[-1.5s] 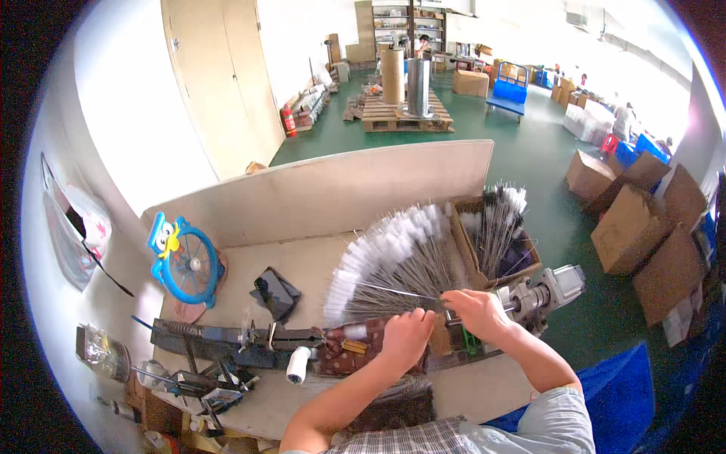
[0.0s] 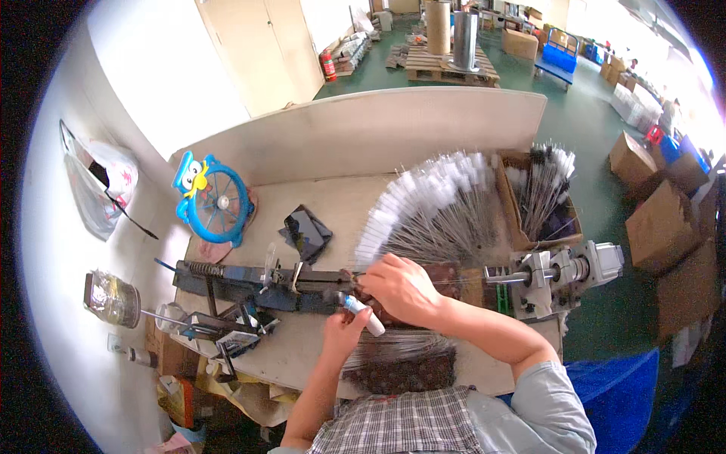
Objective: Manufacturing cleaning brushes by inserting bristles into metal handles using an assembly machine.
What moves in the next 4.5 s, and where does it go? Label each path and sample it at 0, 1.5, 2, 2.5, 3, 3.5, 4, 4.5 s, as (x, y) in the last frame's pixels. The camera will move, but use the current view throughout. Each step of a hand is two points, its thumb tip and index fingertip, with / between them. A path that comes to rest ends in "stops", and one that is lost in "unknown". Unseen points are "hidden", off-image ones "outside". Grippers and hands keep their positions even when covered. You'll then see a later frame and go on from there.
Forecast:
small brass-colored bristle tool: hidden (406, 285) (408, 287) (381, 286) (370, 282) (372, 280) hidden hidden
tuft of white bristles: hidden (388, 291) (371, 281) (364, 285) stops
left hand: (369, 312)/(365, 316) (391, 302)/(397, 301) (368, 291)/(373, 289) (365, 289)/(383, 296) (352, 291)/(366, 287) (373, 290)/(372, 287) stops
right hand: (373, 290)/(367, 284) (418, 287)/(418, 276) (423, 291)/(419, 281) (381, 280)/(385, 278) (375, 293)/(374, 274) (392, 294)/(385, 280) (380, 294)/(374, 276) (389, 295)/(384, 280)

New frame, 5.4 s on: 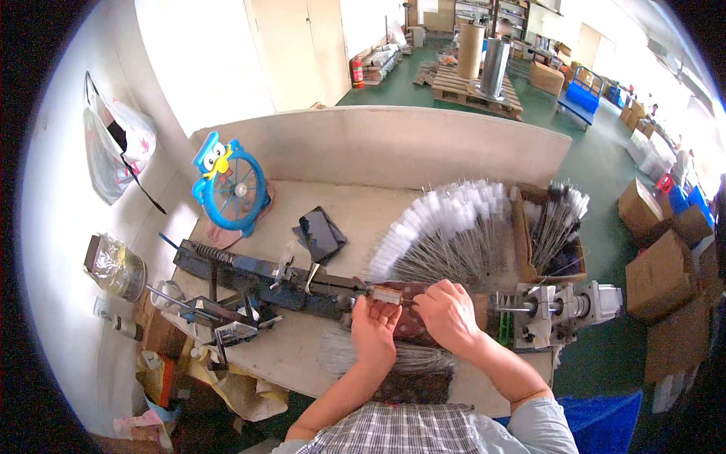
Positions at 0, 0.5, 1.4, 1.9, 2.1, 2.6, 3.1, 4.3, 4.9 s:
white-wrapped clamp lever: (377, 319) (377, 319) (377, 319) (377, 319) (377, 319) (319, 311) (356, 325) stops
small brass-colored bristle tool: (388, 294) (389, 310) (389, 310) (389, 310) (389, 310) (389, 310) (389, 310) (389, 310) hidden
metal wire brush stem: hidden hidden hidden hidden (423, 343) (428, 350) (518, 242) (463, 292) (431, 306)
tuft of white bristles: (387, 295) (402, 295) (402, 295) (402, 295) (402, 295) (402, 295) (403, 305) hidden hidden
left hand: (364, 298)/(379, 295) (369, 325)/(373, 317) (273, 351)/(279, 350) (330, 328)/(326, 322) (349, 326)/(344, 319) (319, 320)/(355, 332) (450, 308)/(452, 305) (451, 286)/(458, 287) (416, 301)/(420, 304)
right hand: (418, 310)/(418, 300) (425, 337)/(425, 327) (424, 352)/(428, 348) (466, 344)/(466, 342) (475, 342)/(475, 340) (483, 346)/(482, 339) (540, 279)/(542, 273) (500, 288)/(498, 284) (448, 313)/(445, 304)

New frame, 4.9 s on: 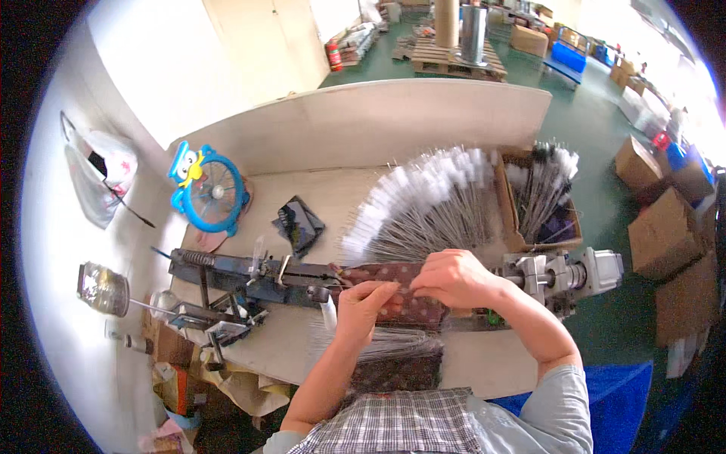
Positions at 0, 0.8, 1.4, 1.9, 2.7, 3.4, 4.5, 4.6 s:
white-wrapped clamp lever: (329, 314) (350, 312) (340, 307) (344, 311) stops
small brass-colored bristle tool: hidden hidden (362, 299) (373, 310) (404, 283) (357, 276) hidden hidden
tuft of white bristles: hidden hidden hidden hidden (381, 284) (351, 281) stops
left hand: (389, 285)/(395, 288) (361, 310)/(349, 325) (360, 312)/(353, 313) (254, 323)/(264, 326) (382, 292)/(389, 292) (351, 286)/(361, 290) (358, 284)/(356, 284) (356, 286)/(354, 285)
right hand: (423, 296)/(418, 287) (353, 284)/(356, 283) (377, 319)/(373, 313) (384, 313)/(376, 304) (417, 284)/(413, 275) (367, 281)/(371, 277) (377, 292)/(370, 278) (373, 294)/(367, 278)

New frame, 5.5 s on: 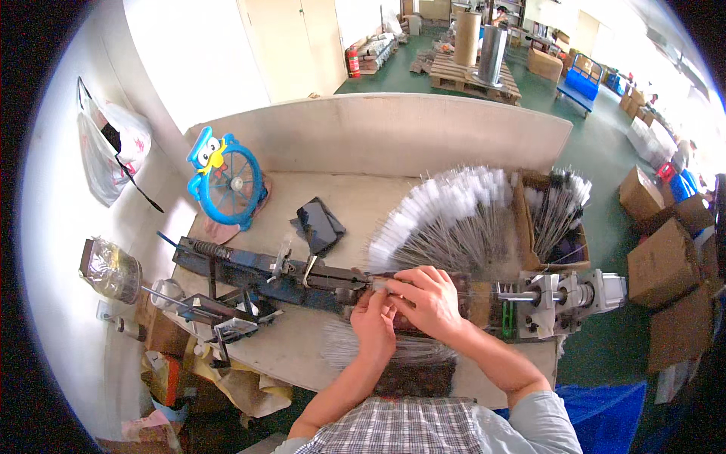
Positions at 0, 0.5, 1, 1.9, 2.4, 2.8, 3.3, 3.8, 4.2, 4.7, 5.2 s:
white-wrapped clamp lever: (376, 316) (376, 316) (376, 316) (376, 316) (376, 316) (376, 316) (324, 305) (319, 305) (319, 305) (319, 305) (376, 315)
metal wire brush stem: hidden hidden hidden hidden hidden hidden (425, 333) (469, 273) (471, 277) (454, 294) (447, 292)
tuft of white bristles: (380, 285) (383, 287) (383, 284) (399, 286) (399, 286) (399, 286) (399, 286) (404, 294) hidden hidden hidden
left hand: (380, 290)/(382, 287) (384, 293)/(383, 290) (374, 289)/(381, 288) (330, 325)/(340, 319) (200, 349)/(212, 351) (335, 329)/(341, 323) (318, 310)/(351, 318) (474, 304)/(471, 289) (446, 273)/(448, 267) (366, 325)/(370, 324) (374, 310)/(363, 322)
right hand: (396, 300)/(393, 285) (399, 299)/(398, 286) (398, 296)/(397, 283) (461, 334)/(459, 325) (467, 334)/(469, 328) (457, 344)/(458, 336) (468, 345)/(464, 337) (523, 290)/(516, 278) (484, 287)/(485, 283) (382, 291)/(381, 286) (377, 287)/(378, 282)

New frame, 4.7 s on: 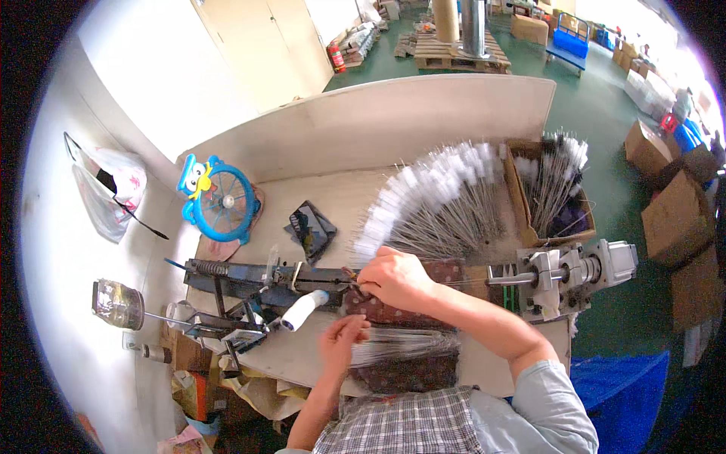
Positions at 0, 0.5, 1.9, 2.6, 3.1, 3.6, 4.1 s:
white-wrapped clamp lever: (303, 309) (363, 313) (357, 314) (357, 314) hidden hidden hidden
small brass-colored bristle tool: hidden hidden (402, 298) (427, 281) (370, 278) (375, 288) hidden
metal wire brush stem: (437, 284) (429, 283) (408, 284) (408, 284) hidden hidden hidden
tuft of white bristles: hidden hidden (275, 327) (416, 279) (374, 281) (369, 285) (366, 284)
left hand: (358, 323)/(363, 322) (367, 307)/(360, 319) (276, 328)/(281, 330) (413, 288)/(419, 290) (371, 287)/(380, 290) (348, 287)/(370, 283) (365, 289)/(370, 287)
right hand: (365, 288)/(365, 284) (361, 285)/(363, 280) (414, 304)/(403, 290) (437, 284)/(432, 272) (380, 280)/(385, 276) (374, 297)/(375, 279) (385, 296)/(378, 282)

